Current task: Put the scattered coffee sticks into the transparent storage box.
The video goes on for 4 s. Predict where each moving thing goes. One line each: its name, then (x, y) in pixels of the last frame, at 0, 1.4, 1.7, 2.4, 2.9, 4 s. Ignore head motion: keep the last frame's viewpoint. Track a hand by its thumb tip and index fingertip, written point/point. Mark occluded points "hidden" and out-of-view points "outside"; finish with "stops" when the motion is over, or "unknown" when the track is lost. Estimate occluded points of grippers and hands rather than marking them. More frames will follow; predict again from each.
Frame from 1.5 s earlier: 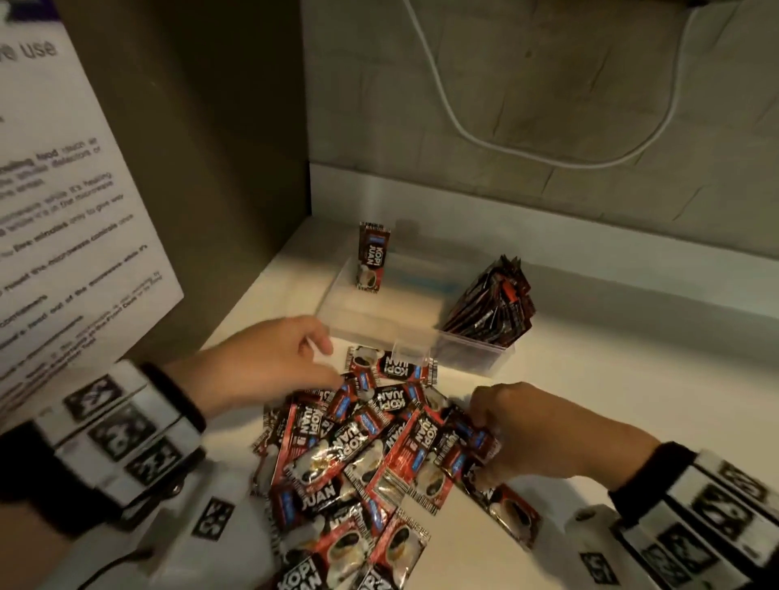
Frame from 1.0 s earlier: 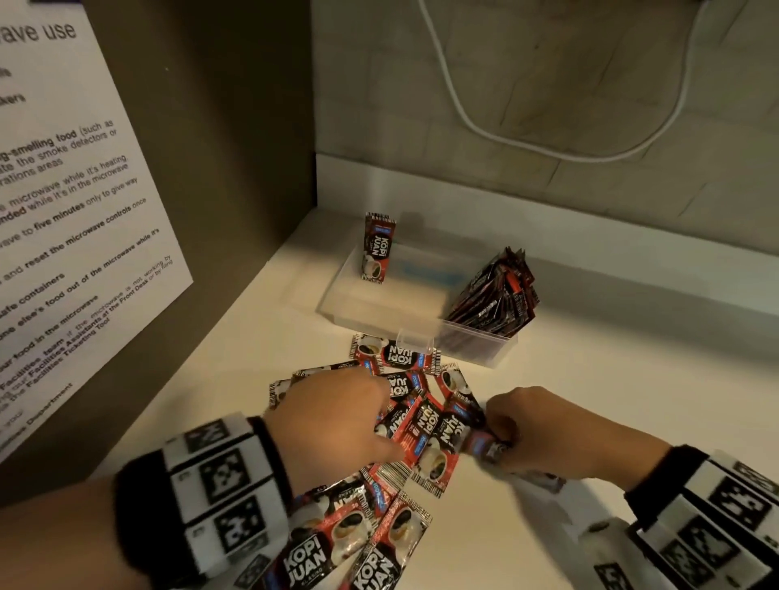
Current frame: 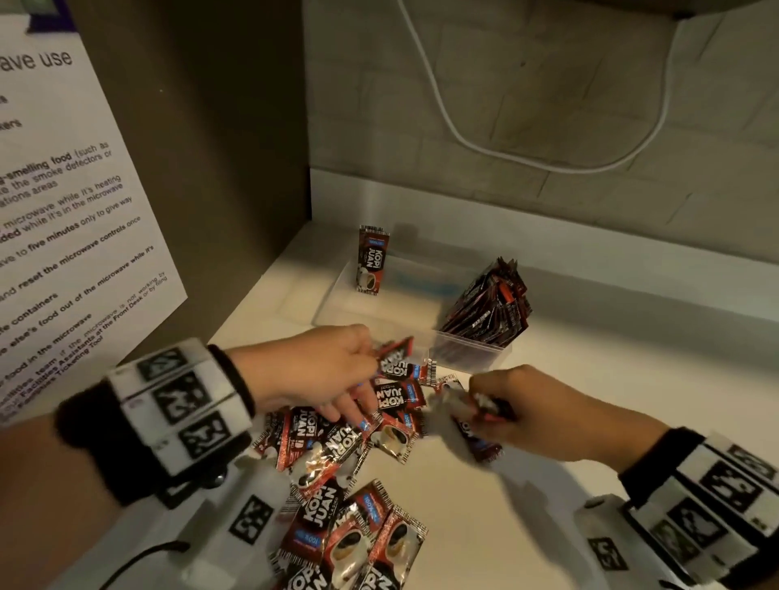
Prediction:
handful of coffee sticks: (389, 359) (347, 457) (353, 445) (314, 402) (415, 438) (417, 306)
handful of coffee sticks: (477, 411) (391, 539) (436, 467) (325, 546) (502, 380) hidden
left hand: (375, 363)/(373, 368) (348, 500)/(321, 464) (343, 462)/(332, 449) (293, 449)/(327, 436) (414, 501)/(402, 449) (453, 369)/(449, 280)
right hand: (468, 429)/(478, 422) (400, 582)/(370, 499) (418, 491)/(416, 467) (337, 576)/(315, 509) (479, 408)/(480, 394) (436, 288)/(398, 293)

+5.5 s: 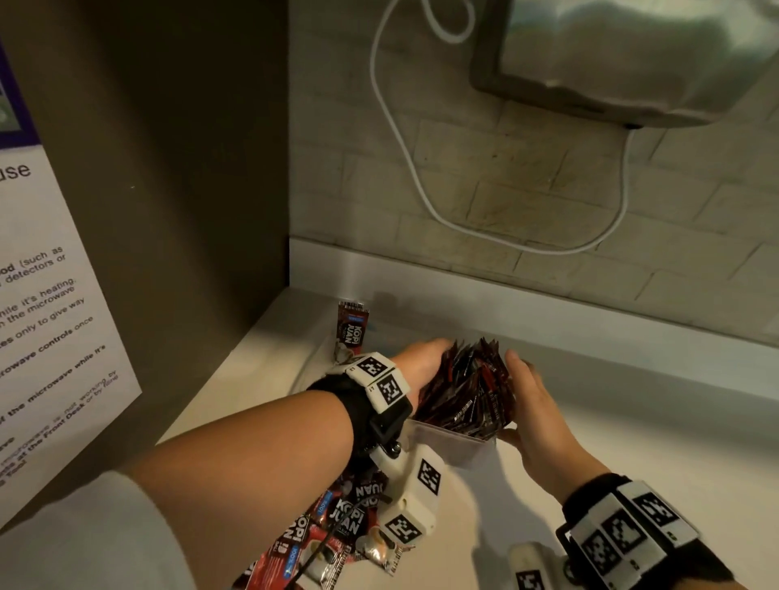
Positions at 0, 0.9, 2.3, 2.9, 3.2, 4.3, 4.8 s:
handful of coffee sticks: hidden hidden hidden (349, 548) (354, 558) outside (360, 565)
handful of coffee sticks: hidden hidden hidden hidden hidden outside (437, 500)
left hand: (457, 338)/(460, 365) (449, 317)/(445, 356) outside/(349, 504) (345, 584)/(346, 532) (335, 573)/(334, 568) outside/(344, 589) outside/(370, 556)
right hand: (503, 350)/(490, 357) (507, 344)/(481, 352) outside/(353, 504) (437, 516)/(439, 507) (449, 488)/(448, 480) outside/(435, 570) (430, 513)/(415, 521)

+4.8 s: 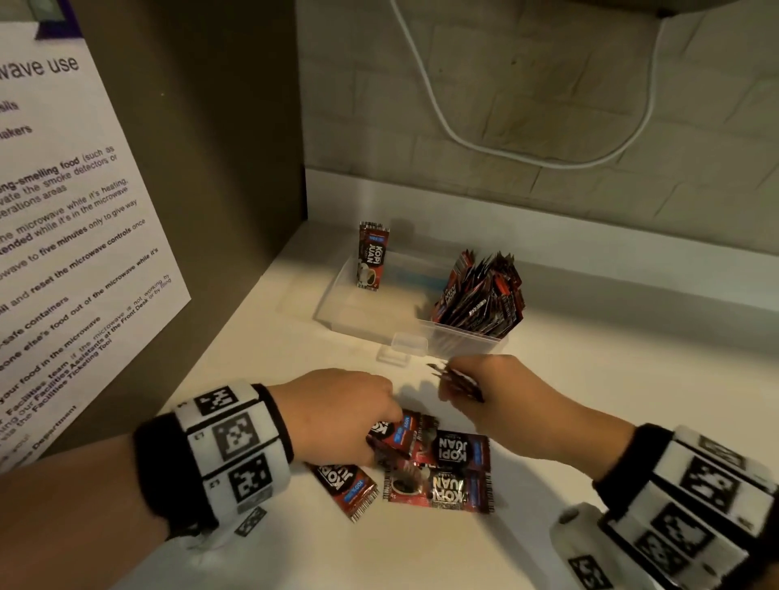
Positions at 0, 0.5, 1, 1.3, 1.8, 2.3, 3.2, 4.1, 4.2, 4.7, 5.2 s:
handful of coffee sticks: (392, 433) (331, 451) (350, 457) (383, 389) (397, 407) (438, 416) (401, 311) (390, 214) (403, 220) (444, 278) (443, 286)
handful of coffee sticks: (458, 381) (362, 398) (444, 420) (446, 419) (436, 472) (508, 416) (492, 323) hidden hidden hidden hidden
left hand: (388, 457)/(399, 428) (326, 457)/(336, 471) (348, 483)/(340, 462) (379, 408)/(386, 397) (372, 416)/(375, 406) (420, 446)/(431, 421) (434, 287)/(446, 287) (425, 216)/(412, 210) (432, 217)/(414, 211) (472, 283)/(446, 283) (470, 321)/(453, 295)
right hand: (451, 391)/(438, 397) (363, 419)/(369, 395) (437, 476)/(435, 433) (439, 443)/(443, 428) (442, 519)/(415, 454) (513, 435)/(516, 432) (450, 301)/(444, 297) (548, 179)/(517, 204) (572, 189)/(549, 204) (549, 242)/(533, 256) (529, 250)/(512, 263)

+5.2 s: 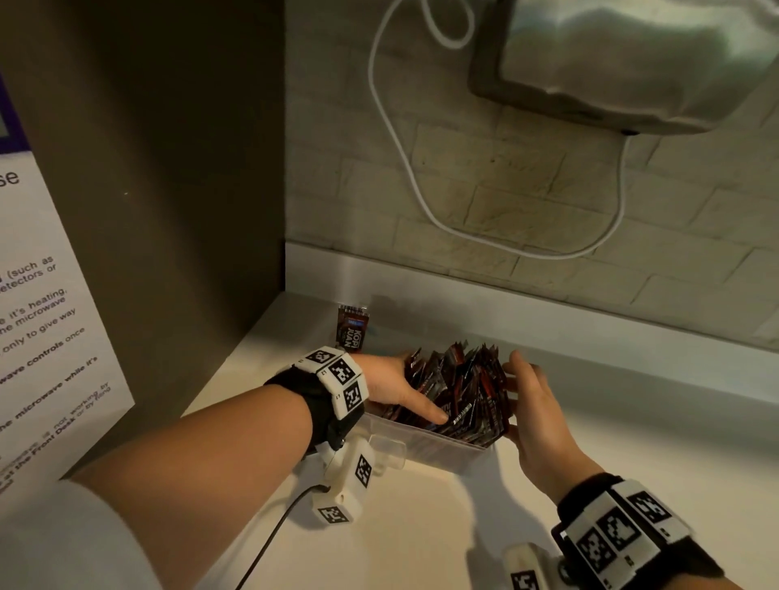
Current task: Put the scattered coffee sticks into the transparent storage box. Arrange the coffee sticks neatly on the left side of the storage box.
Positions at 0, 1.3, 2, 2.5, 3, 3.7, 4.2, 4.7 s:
transparent storage box: (402, 429) (402, 429) (402, 429) (402, 429) (402, 429) (405, 424) (384, 433) (383, 443)
large stack of coffee sticks: (463, 395) (463, 394) (461, 394) (458, 395) (458, 395) (456, 395) (457, 423) (474, 434)
left hand: (453, 428)/(435, 385) (437, 342)/(438, 361) (438, 332)/(413, 352) (430, 299)/(435, 325) (362, 318)/(358, 316) (443, 342)/(449, 365) (438, 520)/(411, 370) (476, 498)/(435, 384)
right hand: (513, 351)/(496, 359) (498, 347)/(474, 355) (498, 348)/(472, 359) (509, 349)/(487, 355) (516, 351)/(499, 356) (501, 351)/(470, 356) (492, 379)/(454, 377) (500, 376)/(466, 360)

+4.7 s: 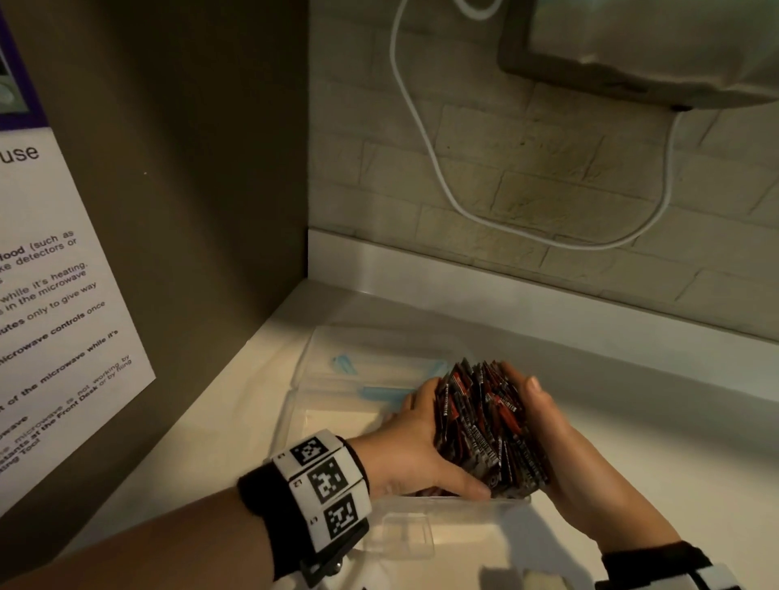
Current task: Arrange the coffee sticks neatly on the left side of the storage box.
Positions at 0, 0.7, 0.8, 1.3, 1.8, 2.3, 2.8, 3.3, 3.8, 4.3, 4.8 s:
transparent storage box: (389, 432) (326, 487) stops
large stack of coffee sticks: (487, 429) (479, 433) (475, 432) (447, 429) (445, 433) (451, 432) (445, 435) (489, 424) stops
small bunch of coffee sticks: hidden hidden hidden (424, 411) (421, 406) (412, 425) (406, 407) (334, 365) (311, 356) (290, 358) (225, 358)
single Kopi Juan coffee stick: hidden hidden hidden hidden hidden hidden hidden hidden (291, 353) (292, 358) (309, 362)
left hand: (486, 495)/(449, 376) (456, 503)/(448, 407) (443, 492)/(445, 411) (436, 445)/(443, 405) (430, 424)/(443, 402) (432, 412)/(454, 406) (433, 399)/(449, 386) (370, 354)/(373, 353) (344, 347)/(363, 347) (344, 371)/(342, 345) (265, 343)/(265, 343)
right hand: (516, 370)/(481, 352) (528, 364)/(518, 326) (491, 394)/(497, 318) (428, 452)/(419, 360) (430, 424)/(435, 357) (428, 430)/(430, 363) (403, 440)/(418, 347) (312, 437)/(359, 399) (316, 404)/(326, 408) (343, 346)/(356, 351) (353, 366)/(351, 362)

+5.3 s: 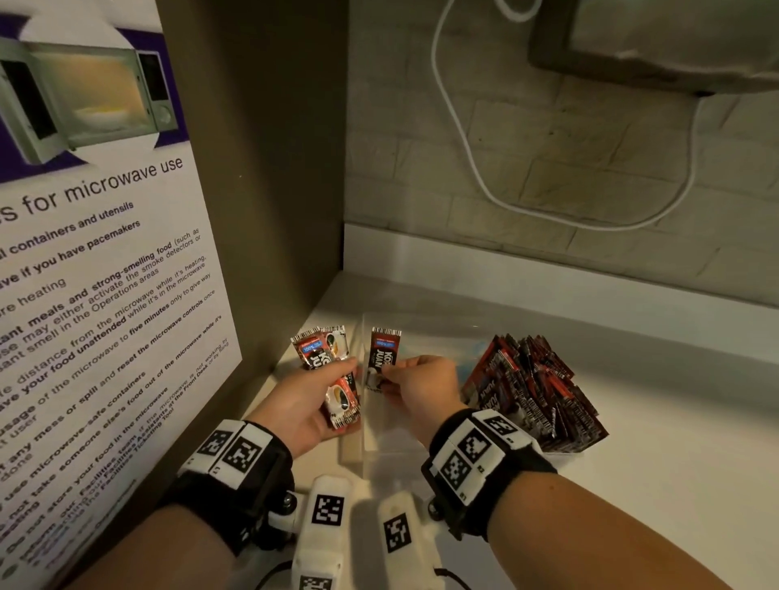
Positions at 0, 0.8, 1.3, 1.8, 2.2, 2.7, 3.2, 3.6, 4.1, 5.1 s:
small bunch of coffee sticks: (329, 371) (314, 365) (350, 347) (336, 338) (319, 342) (322, 370) (336, 380) (339, 384) (327, 380) (324, 336)
single Kopi Juan coffee stick: hidden hidden (343, 335) (381, 343) (416, 343) (390, 372) (384, 365) (386, 367) (386, 371) (395, 349)
single Kopi Juan coffee stick: hidden hidden hidden hidden (333, 341) (328, 375) (341, 385) (345, 388) (333, 386) (383, 367)
left hand: (364, 366)/(363, 369) (345, 353)/(342, 357) (382, 355)/(376, 324) (377, 350)/(376, 320) (337, 333)/(341, 330) (352, 365)/(348, 358) (363, 374)/(369, 367) (365, 380)/(369, 371) (355, 375)/(352, 362) (382, 342)/(366, 328)
right hand: (373, 370)/(384, 371) (370, 361)/(391, 373) (351, 335)/(382, 338) (374, 333)/(394, 343) (421, 353)/(424, 353) (396, 379)/(404, 374) (376, 378)/(393, 377) (378, 379)/(398, 379) (387, 384)/(410, 390) (405, 392)/(403, 384)

